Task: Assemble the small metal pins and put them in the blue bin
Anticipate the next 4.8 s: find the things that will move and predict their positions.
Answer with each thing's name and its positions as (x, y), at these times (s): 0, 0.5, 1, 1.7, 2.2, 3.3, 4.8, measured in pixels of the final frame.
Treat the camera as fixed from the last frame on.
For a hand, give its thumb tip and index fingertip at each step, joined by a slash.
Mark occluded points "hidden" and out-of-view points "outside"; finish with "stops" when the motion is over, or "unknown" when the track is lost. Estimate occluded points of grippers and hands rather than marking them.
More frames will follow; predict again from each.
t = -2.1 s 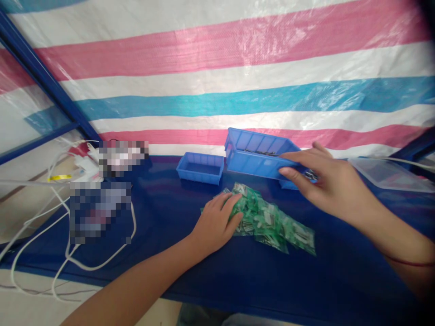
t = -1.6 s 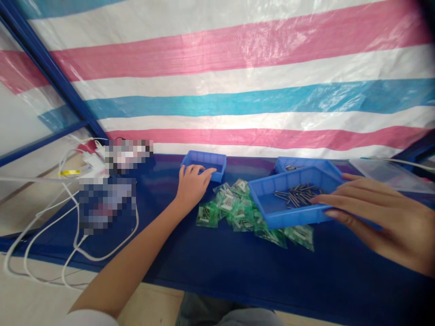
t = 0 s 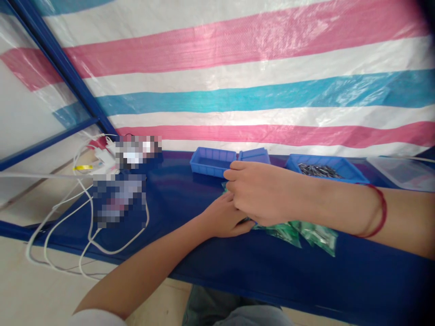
blue plastic bin: (254, 172) (266, 170) (309, 151) (256, 155) (264, 160) (268, 161) (268, 161)
blue plastic bin: (213, 162) (213, 162) (213, 162) (210, 153) (219, 157) stops
left hand: (255, 225)/(259, 214) (261, 226)/(262, 207) (257, 213)/(260, 190) (214, 161)/(213, 157) (223, 165)/(223, 161) (237, 172)/(238, 161) (279, 221)/(276, 197)
right hand: (240, 209)/(249, 208) (252, 202)/(259, 200) (315, 120)/(316, 126) (263, 161)/(264, 163) (274, 170)/(271, 169) (332, 145)/(315, 148) (347, 165)/(368, 159)

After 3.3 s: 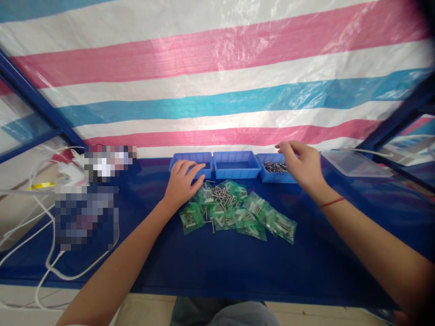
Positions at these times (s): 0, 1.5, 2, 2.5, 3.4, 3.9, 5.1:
blue plastic bin: (277, 168) (277, 168) (290, 168) (253, 178) (205, 178) (214, 178) (237, 169)
large bunch of metal pins: (276, 168) (276, 168) (292, 169) (266, 183) (219, 192) (226, 196) (223, 197)
left hand: (205, 178)/(206, 167) (242, 222)/(240, 199) (225, 230)/(223, 190) (233, 224)/(213, 177) (218, 203)/(217, 183) (209, 201)/(219, 185) (242, 217)/(239, 195)
right hand: (281, 148)/(271, 150) (300, 163)/(316, 156) (320, 167)/(328, 176) (293, 162)/(303, 165) (226, 164)/(230, 164) (240, 161)/(243, 163) (255, 155)/(251, 158)

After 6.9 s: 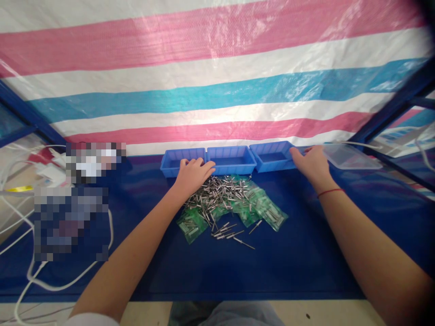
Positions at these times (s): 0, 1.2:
left hand: (214, 170)/(213, 166) (209, 171)/(205, 161)

